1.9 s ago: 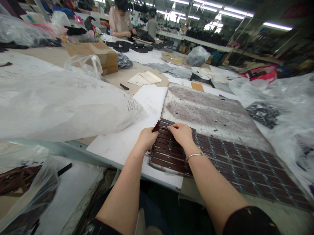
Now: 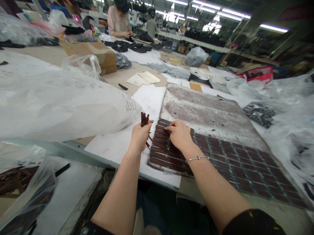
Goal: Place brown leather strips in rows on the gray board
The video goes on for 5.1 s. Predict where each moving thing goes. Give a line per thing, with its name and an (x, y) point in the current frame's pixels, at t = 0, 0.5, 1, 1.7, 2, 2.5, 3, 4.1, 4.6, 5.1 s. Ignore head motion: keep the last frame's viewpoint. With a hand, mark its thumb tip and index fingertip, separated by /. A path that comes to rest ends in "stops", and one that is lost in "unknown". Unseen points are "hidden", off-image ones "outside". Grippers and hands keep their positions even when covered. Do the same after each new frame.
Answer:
bundle of brown leather strips: (144, 121) (144, 122) (193, 165) (182, 150) (176, 147) (172, 137) (180, 133) (160, 134) (164, 154) hidden
brown leather strip: hidden hidden hidden hidden (201, 151) (198, 143) (202, 142) (181, 148) stops
left hand: (153, 124)/(153, 121) (154, 122)/(155, 122) (202, 174)/(197, 178) (191, 154)/(182, 159) (185, 150)/(178, 156) (182, 142)/(177, 143) (189, 137)/(180, 143) (169, 139)/(168, 136) (168, 156)/(174, 152) (160, 156)/(170, 149)
right hand: (173, 130)/(164, 129) (181, 129)/(174, 125) (204, 168)/(194, 159) (194, 153)/(188, 147) (191, 147)/(186, 148) (190, 141)/(183, 144) (189, 142)/(187, 146) (180, 147)/(179, 152) stops

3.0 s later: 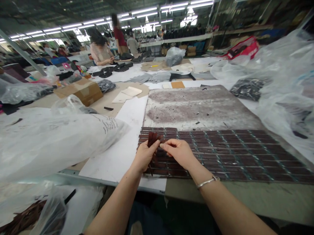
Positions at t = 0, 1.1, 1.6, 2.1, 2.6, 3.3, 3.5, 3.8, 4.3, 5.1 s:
bundle of brown leather strips: (153, 139) (135, 145) (144, 163) hidden hidden hidden (149, 161) (147, 159) (140, 150) (134, 145)
brown leather strip: (161, 145) (151, 154) stops
left hand: (160, 141)/(157, 147) (142, 148)/(145, 144) (147, 163)/(154, 158) (143, 165)/(154, 155) (143, 163)/(153, 155) (144, 162)/(153, 155) (144, 162)/(153, 155) (146, 159)/(153, 154) (144, 151)/(148, 147) (140, 147)/(143, 143)
right hand: (161, 145)/(163, 149) (160, 151)/(161, 156) (161, 151)/(162, 155) (161, 152)/(163, 156) (163, 152)/(166, 157) (163, 151)/(168, 155) (168, 148)/(168, 147) (169, 154)/(161, 154) (166, 156)/(157, 156) (160, 157)/(152, 156)

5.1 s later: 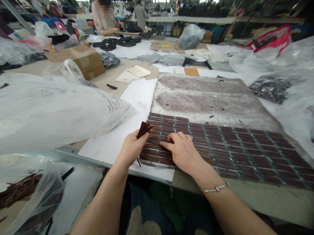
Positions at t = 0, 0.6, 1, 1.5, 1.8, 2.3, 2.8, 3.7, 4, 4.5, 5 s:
bundle of brown leather strips: (143, 130) (144, 130) (140, 128) (157, 131) (161, 131) (146, 126) (155, 138) (159, 142) (158, 141) (153, 133) (153, 131)
left hand: (151, 133)/(152, 130) (151, 133)/(153, 131) (148, 130)/(150, 128) (165, 136)/(168, 135) (168, 137)/(170, 135) (153, 130)/(154, 126) (155, 141)/(163, 135) (154, 144)/(162, 138) (154, 143)/(162, 138) (156, 135)/(160, 132) (161, 137)/(161, 137)
right hand: (170, 146)/(160, 144) (185, 139)/(171, 137) (183, 144)/(170, 146) (177, 133)/(172, 126) (173, 136)/(171, 133) (171, 135)/(170, 131) (173, 136)/(171, 131) (174, 136)/(171, 132) (183, 134)/(174, 132) (180, 138)/(169, 139) (169, 133)/(168, 124)

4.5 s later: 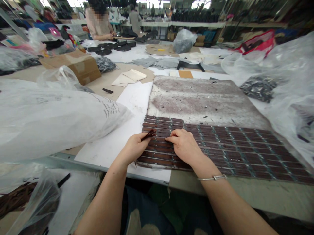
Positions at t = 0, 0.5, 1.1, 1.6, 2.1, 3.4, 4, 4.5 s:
bundle of brown leather strips: (149, 135) (148, 133) (152, 133) (141, 127) (147, 130) stops
left hand: (152, 137)/(156, 134) (156, 139)/(156, 139) (160, 137)/(161, 136) (149, 128)/(149, 124) (152, 133)/(154, 128) stops
right hand: (175, 139)/(165, 140) (165, 135)/(163, 126) (163, 135)/(163, 137) (168, 129)/(168, 134) (167, 132)/(168, 136) (166, 129)/(166, 133) (166, 132)/(166, 135) (164, 131)/(164, 134)

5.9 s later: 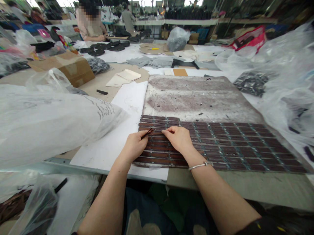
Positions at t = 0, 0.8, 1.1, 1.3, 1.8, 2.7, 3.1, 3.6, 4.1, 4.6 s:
bundle of brown leather strips: (148, 133) (152, 138) (152, 138) (153, 137) (151, 134) (128, 125) (127, 124) (141, 128) (145, 129) (124, 127)
brown leather strip: hidden hidden hidden hidden hidden hidden hidden hidden (156, 132) (181, 141)
left hand: (148, 135)/(153, 130) (149, 141)/(155, 133) (150, 140)/(156, 134) (149, 141)/(156, 134) (150, 136)/(156, 131) (138, 127)/(141, 124) (137, 125)/(141, 123) (149, 130)/(153, 132) (153, 134)/(155, 132) (137, 126)/(137, 126)
right hand: (164, 130)/(164, 134) (165, 132)/(167, 134) (165, 132)/(167, 135) (165, 132)/(167, 135) (170, 133)/(162, 131) (166, 136)/(157, 136) (165, 137)/(157, 136) (159, 134)/(156, 125) (162, 131)/(160, 133) (191, 140)/(189, 143)

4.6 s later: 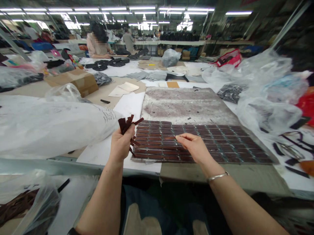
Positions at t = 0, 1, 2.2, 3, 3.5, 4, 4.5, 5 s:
bundle of brown leather strips: (126, 126) (146, 128) (149, 130) (152, 132) stops
left hand: (135, 126)/(136, 126) (154, 129)/(156, 130) (157, 132)/(157, 134) (158, 135)/(154, 143) stops
right hand: (177, 137)/(177, 140) (172, 139)/(171, 141) (170, 138)/(170, 143) (172, 140)/(173, 144) (173, 141)/(174, 145) (173, 142)/(175, 145) (176, 141)/(171, 138) (171, 147)/(164, 144)

